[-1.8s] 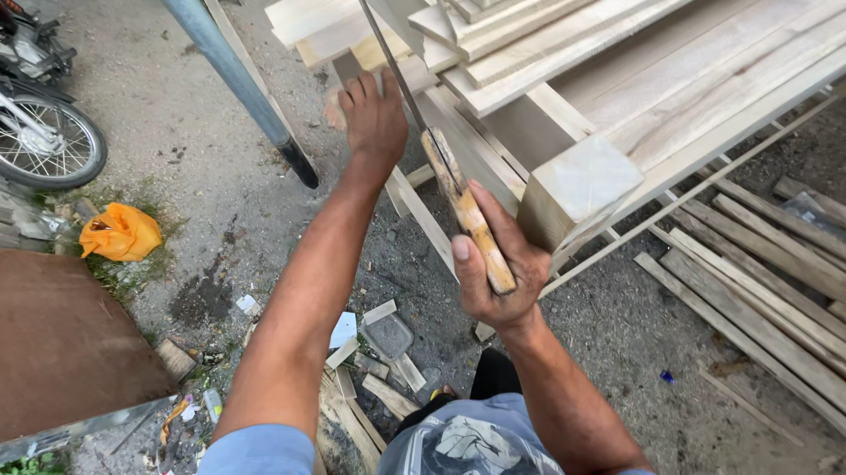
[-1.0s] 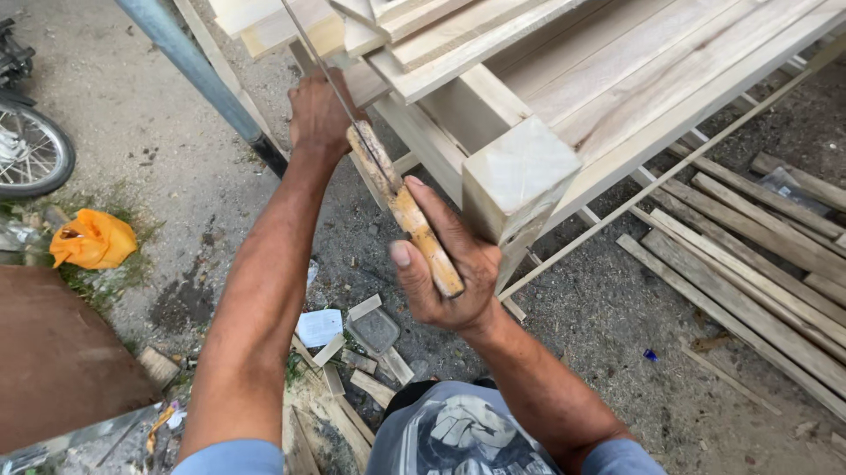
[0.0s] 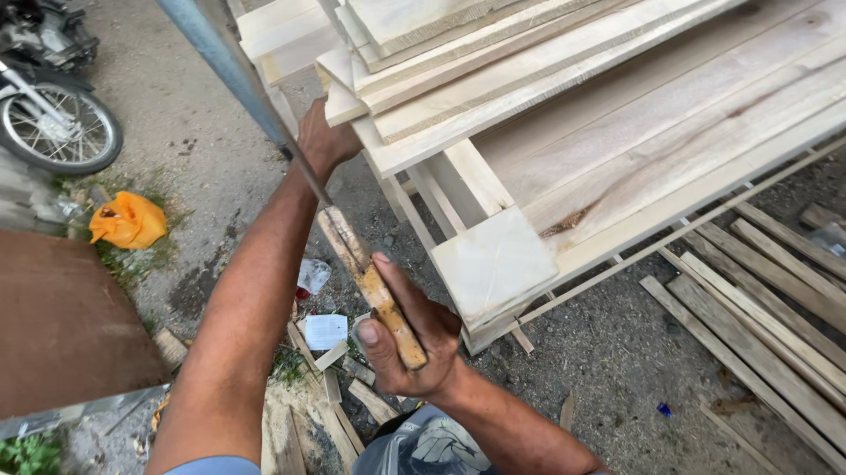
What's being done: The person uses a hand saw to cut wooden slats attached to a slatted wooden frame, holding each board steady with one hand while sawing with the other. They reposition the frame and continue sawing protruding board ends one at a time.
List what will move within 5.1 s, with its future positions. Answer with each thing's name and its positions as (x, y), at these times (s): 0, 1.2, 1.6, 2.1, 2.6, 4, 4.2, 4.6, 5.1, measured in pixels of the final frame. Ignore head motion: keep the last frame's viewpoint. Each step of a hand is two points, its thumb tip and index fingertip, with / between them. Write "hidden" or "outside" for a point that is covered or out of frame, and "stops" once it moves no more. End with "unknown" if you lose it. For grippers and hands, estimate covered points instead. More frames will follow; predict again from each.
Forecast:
hand saw with wooden handle: (330, 218) (394, 236) (379, 238) (387, 243) (378, 215) (376, 194) (343, 208) (328, 228) (294, 201)
greyish-pink wooden slat with dark knot: hidden hidden hidden hidden hidden (373, 119) (356, 126) (345, 133) (344, 135)
left hand: (380, 113)/(365, 111) (387, 115)/(371, 93) (349, 56)/(368, 73) (349, 59)/(368, 66) (344, 71)/(356, 73) (313, 123)/(303, 131) (284, 139)/(278, 146) (270, 147)/(268, 158) (267, 150)/(262, 157)
right hand: (372, 321)/(390, 261) (421, 341)/(440, 281) (408, 343)/(426, 282) (415, 348)/(438, 282) (394, 327)/(420, 266) (415, 288)/(420, 243) (383, 290)/(385, 248) (366, 307)/(369, 269) (342, 288)/(345, 249)

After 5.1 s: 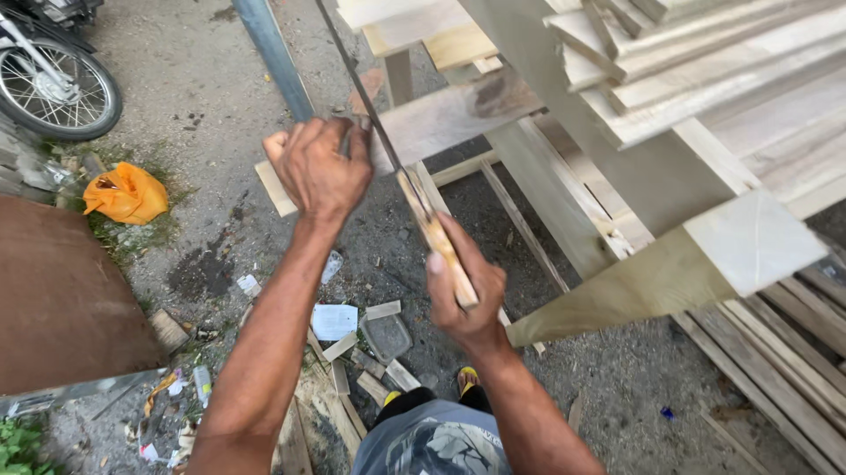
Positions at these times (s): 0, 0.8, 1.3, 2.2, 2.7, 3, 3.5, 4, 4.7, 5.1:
hand saw with wooden handle: (403, 178) (452, 267) (439, 248) (465, 304) (444, 264) (472, 326) (477, 337) (482, 347) (419, 201) (474, 322)
greyish-pink wooden slat with dark knot: (443, 119) (447, 119) (446, 120) (448, 119) (449, 117) (445, 118) (448, 119) (445, 120) (488, 102) (486, 106)
left hand: (363, 124)/(352, 131) (362, 120)/(354, 134) (361, 116)/(353, 131) (366, 119)/(360, 139) (360, 119)/(352, 140) (360, 115)/(354, 129) (360, 116)/(352, 132) (363, 117)/(352, 141) (432, 165)/(455, 73) (431, 163)/(460, 70)
right hand: (445, 271)/(449, 232) (477, 338)/(483, 289) (461, 315)/(470, 272) (481, 347)/(488, 297) (460, 304)/(468, 267) (497, 379)/(501, 327) (500, 385)/(504, 340) (506, 389)/(512, 337) (435, 281)/(451, 242) (480, 367)/(496, 325)

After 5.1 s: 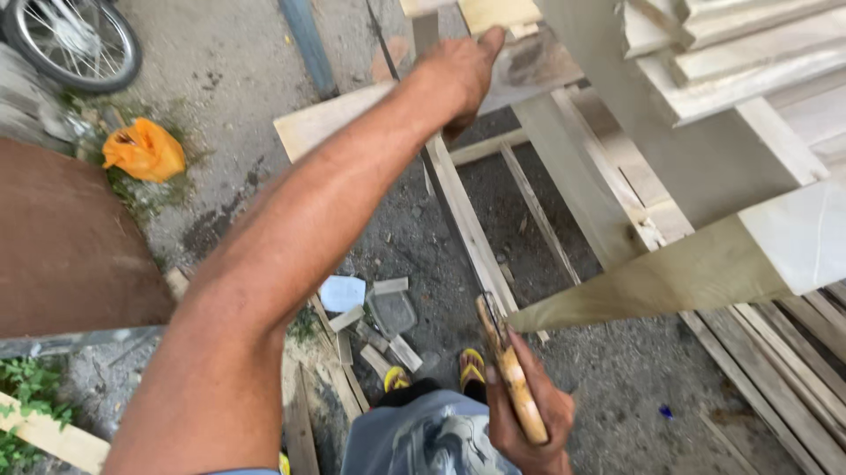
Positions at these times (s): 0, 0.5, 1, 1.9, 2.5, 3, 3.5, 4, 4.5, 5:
hand saw with wooden handle: (484, 297) (474, 281) (452, 174) (463, 207) (508, 354) (424, 204) (427, 203) (484, 168) (488, 176) (508, 176)
greyish-pink wooden slat with dark knot: (516, 73) (516, 73) (530, 82) (538, 92) (533, 77) (528, 81) (516, 75) (555, 64) hidden hidden
left hand: (451, 132)/(490, 31) (451, 133)/(490, 35) (462, 145)/(504, 39) (474, 159)/(512, 62) (463, 144)/(505, 42) (474, 150)/(492, 59) (451, 152)/(432, 110) (548, 108)/(536, 51) (587, 108)/(587, 85) (561, 104)/(566, 83)
right hand: (486, 343)/(506, 302) (481, 329)/(502, 287) (468, 261)/(486, 222) (471, 278)/(491, 236) (521, 371)/(549, 334) (452, 283)/(466, 244) (457, 275)/(467, 232) (491, 226)/(508, 190) (489, 217)/(504, 182) (505, 215)/(522, 183)

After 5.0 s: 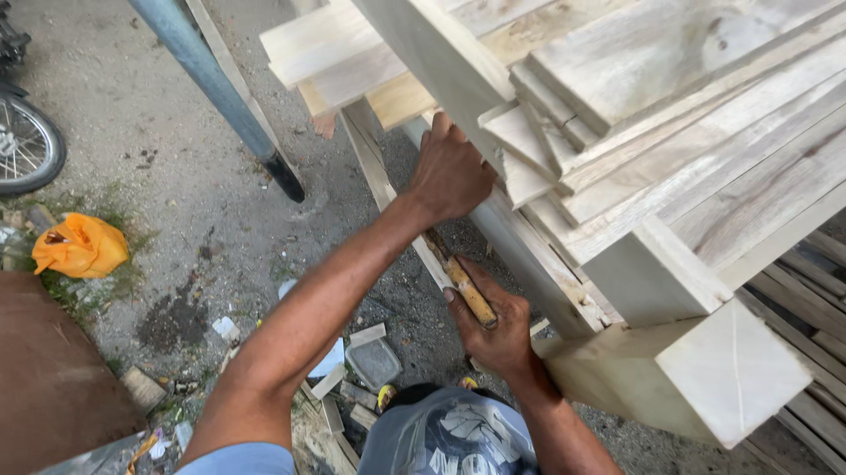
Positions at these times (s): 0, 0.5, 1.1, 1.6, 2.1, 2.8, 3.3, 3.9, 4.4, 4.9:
hand saw with wooden handle: (443, 253) (422, 240) (412, 271) (450, 187) (438, 197) (434, 187) (440, 198) (449, 179) (366, 81) outside
yellowish wooden slat: (549, 24) (549, 24) (549, 24) (590, 4) outside outside (427, 111) outside (641, 96) (641, 96)
left hand: (482, 166)/(483, 143) (447, 156)/(466, 130) (234, 165)/(243, 160) (423, 124)/(409, 100) (422, 138)/(409, 108) (436, 118)/(405, 80) (409, 92)/(402, 106) (416, 100)/(423, 116) (345, 93)/(357, 93) (326, 14)/(333, 10)
right hand: (448, 293)/(458, 258) (443, 292)/(452, 258) (456, 324)/(459, 284) (477, 276)/(494, 237) (471, 283)/(490, 234) (466, 277)/(483, 235) (473, 292)/(489, 242) (469, 271)/(495, 228) (368, 164)/(398, 130) (324, 51)/(363, 21)

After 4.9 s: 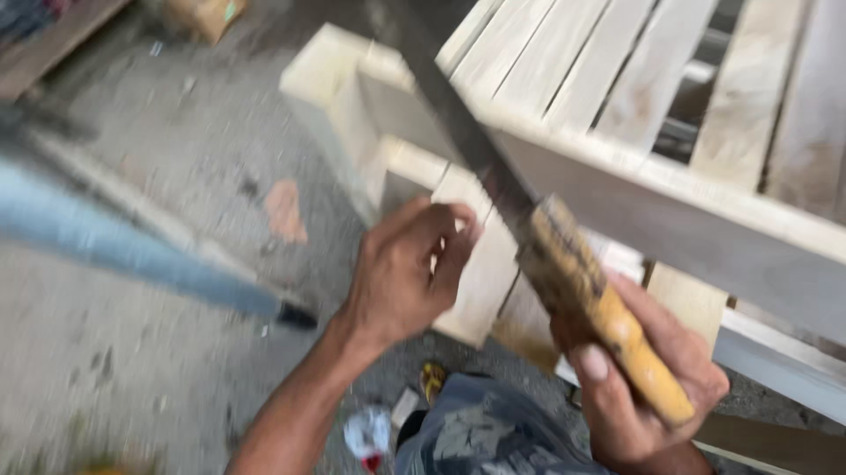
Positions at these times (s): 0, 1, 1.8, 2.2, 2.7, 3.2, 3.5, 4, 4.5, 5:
hand saw with wooden handle: (539, 222) (479, 203) (326, 256) (266, 138) (315, 112) outside outside outside (567, 85) (581, 60)
yellowish wooden slat: (744, 99) (744, 99) (744, 99) (744, 99) (744, 99) (744, 99) (744, 99) (744, 99) (738, 16) (754, 71)
left hand: (467, 227)/(468, 216) (426, 144)/(433, 132) (497, 215)/(501, 217) (587, 247)/(588, 246) (622, 253)/(613, 256) (683, 254)/(661, 260) (717, 302)/(700, 305) (687, 337)/(775, 345) (641, 329)/(748, 349) (737, 379)/(711, 361)
right hand: (604, 332)/(622, 260) (342, 295)/(423, 306) (243, 187)/(254, 257) (204, 86)/(198, 149) (256, 70)/(254, 115) outside/(248, 32) outside (380, 48)/(435, 86) (401, 95)/(446, 140) (412, 68)/(456, 103)

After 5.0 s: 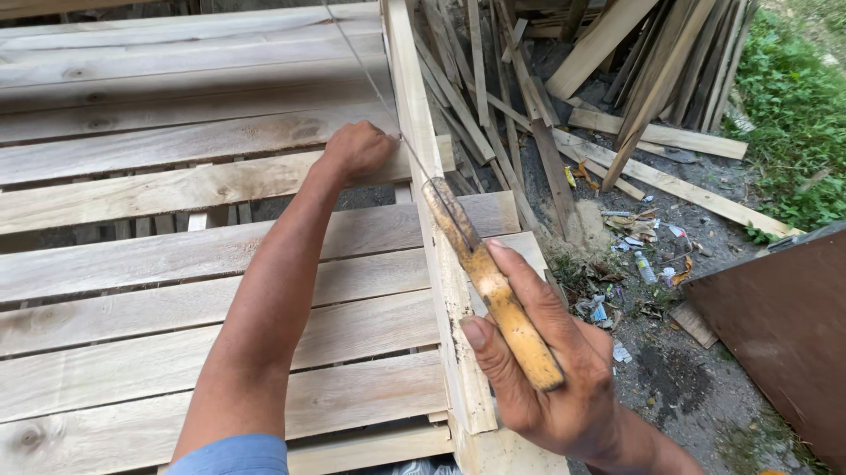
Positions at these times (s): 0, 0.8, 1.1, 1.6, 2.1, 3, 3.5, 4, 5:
hand saw with wooden handle: (438, 191) (457, 208) (450, 209) (449, 201) (531, 190) (523, 189) (532, 230) (532, 219) (516, 171)
yellowish wooden slat: (198, 187) (156, 190) (175, 191) (177, 189) (206, 184) (256, 177) (262, 174) (263, 177) (253, 178)
left hand: (392, 141)/(381, 158) (398, 139)/(392, 153) (394, 141)/(391, 153) (395, 138)/(391, 154) (421, 151)/(409, 147) (480, 123)/(465, 139) (479, 127)/(464, 148) (479, 133)/(464, 150) (481, 128)/(468, 144)
right hand: (472, 321)/(506, 242) (495, 323)/(525, 267) (490, 326)/(520, 266) (485, 325)/(519, 262) (535, 282)/(555, 236) (536, 257)/(549, 225) (550, 301)/(561, 264) (549, 296)/(565, 260) (533, 264)/(546, 231)

